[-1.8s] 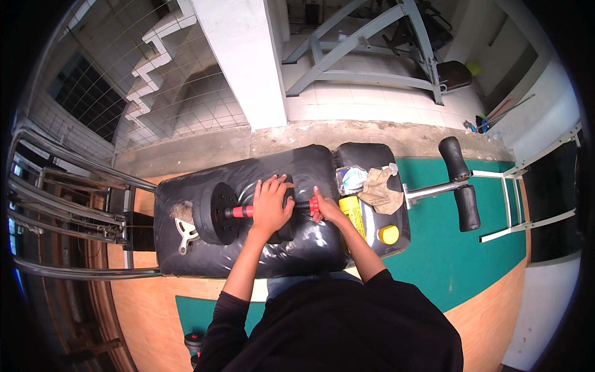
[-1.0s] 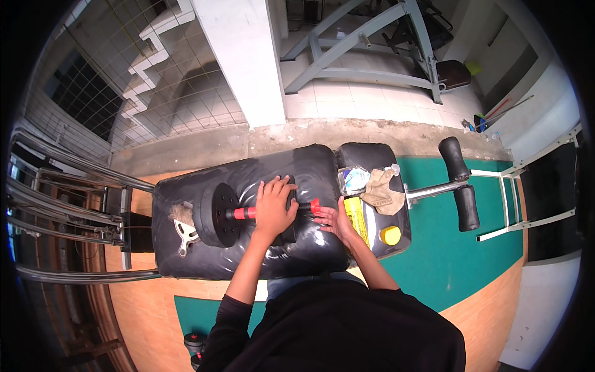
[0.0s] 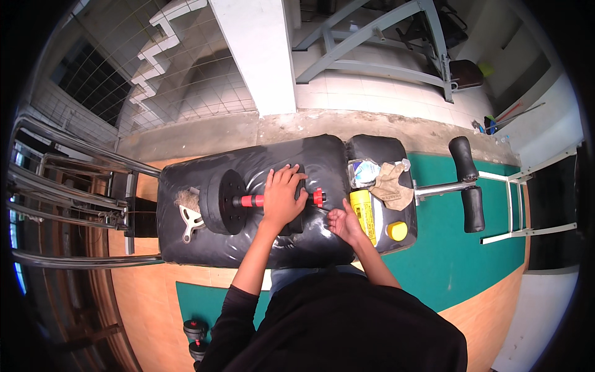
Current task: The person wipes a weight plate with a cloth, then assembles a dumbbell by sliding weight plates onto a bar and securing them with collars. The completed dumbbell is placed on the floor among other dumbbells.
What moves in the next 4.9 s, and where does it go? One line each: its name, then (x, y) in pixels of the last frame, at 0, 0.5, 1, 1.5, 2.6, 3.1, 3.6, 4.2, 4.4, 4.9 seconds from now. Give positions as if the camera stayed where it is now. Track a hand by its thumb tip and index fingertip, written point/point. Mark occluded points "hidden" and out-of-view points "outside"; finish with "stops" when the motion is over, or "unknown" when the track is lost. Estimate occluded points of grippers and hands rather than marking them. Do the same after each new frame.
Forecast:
right hand: (346, 197)/(325, 207) (342, 194)/(326, 215) (336, 195)/(320, 212) (315, 212)/(316, 184) (310, 193)/(316, 196) (307, 205)/(313, 193) (309, 197)/(314, 190) (306, 189)/(311, 206) (307, 189)/(312, 203) (309, 210)/(310, 190)

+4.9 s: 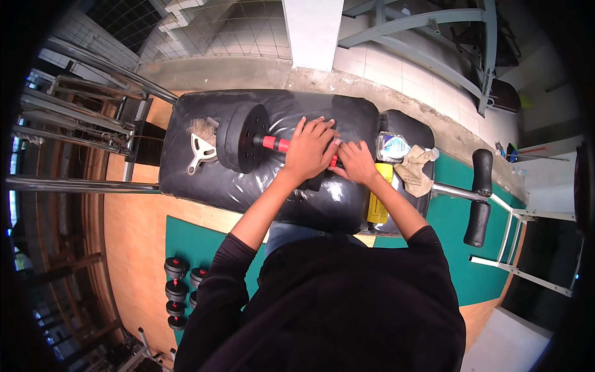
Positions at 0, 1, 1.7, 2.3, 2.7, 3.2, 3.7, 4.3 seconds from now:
left hand: (336, 141)/(336, 134) (333, 141)/(335, 134) (334, 142)/(335, 134) (335, 141)/(335, 132) (334, 142)/(334, 133) (334, 145)/(335, 134) (332, 147)/(335, 136) (329, 151)/(333, 140)
right hand: (330, 168)/(337, 148) (332, 150)/(341, 164) (335, 171)/(339, 148) (336, 154)/(339, 147) (334, 159)/(335, 149) (333, 165)/(332, 156) (332, 171)/(334, 168) (328, 171)/(333, 170)

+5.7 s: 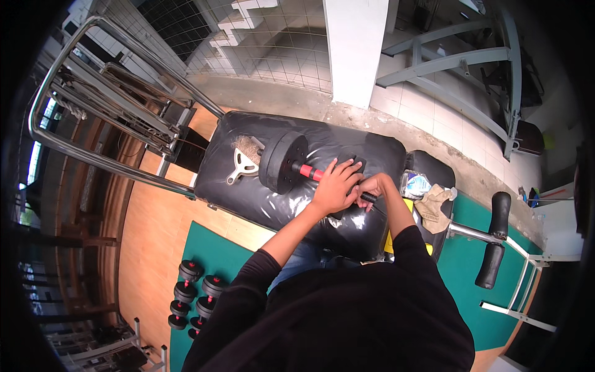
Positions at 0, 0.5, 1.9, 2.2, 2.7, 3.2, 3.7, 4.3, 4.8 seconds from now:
black dumbbell with red handle: (316, 175) (316, 169) (330, 179) (317, 205) (279, 277) (246, 308) (227, 315) (228, 317) (242, 304)
red dumbbell collar: (358, 193) (370, 185) hidden hidden hidden hidden hidden (224, 300) hidden
left hand: (359, 187)/(364, 176) (343, 171)/(343, 156) (278, 160)/(276, 167) (263, 219)/(266, 226) (255, 309)/(261, 311) (257, 341)/(265, 340) (243, 345)/(249, 344) (221, 336)/(222, 336) (241, 317)/(233, 322)
right hand: (357, 201)/(358, 203) (362, 197)/(361, 196) (324, 180)/(331, 178) (315, 211)/(316, 204) (284, 284)/(284, 274) (250, 313)/(249, 308) (230, 317)/(231, 314) (238, 317)/(238, 313) (249, 303)/(250, 301)

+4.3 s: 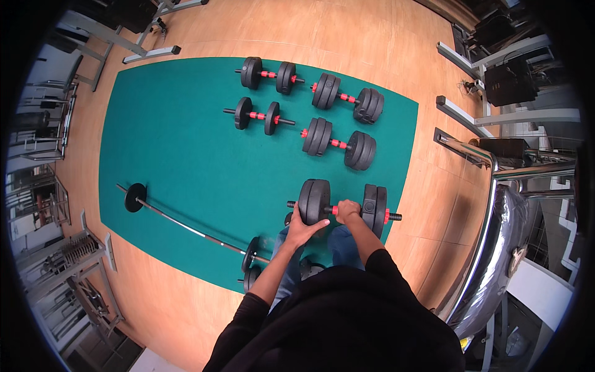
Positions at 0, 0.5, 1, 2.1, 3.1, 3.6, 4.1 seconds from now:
black dumbbell with red handle: (345, 211) (325, 189) stops
long barbell with black plates: (191, 230) (191, 230) (191, 230) (191, 230) (191, 230) (199, 230) (198, 215)
left hand: (319, 218)/(299, 204) (311, 197)/(295, 184) (312, 202)/(294, 182) (354, 314)/(348, 312) (316, 275)/(299, 281) (309, 261)/(292, 278) (303, 259)/(288, 276)
right hand: (339, 217)/(340, 213) (321, 193)/(323, 191) (329, 190)/(328, 181) (404, 225)/(402, 217) (306, 262)/(304, 254) (279, 256)/(284, 253) (285, 230)/(293, 227)

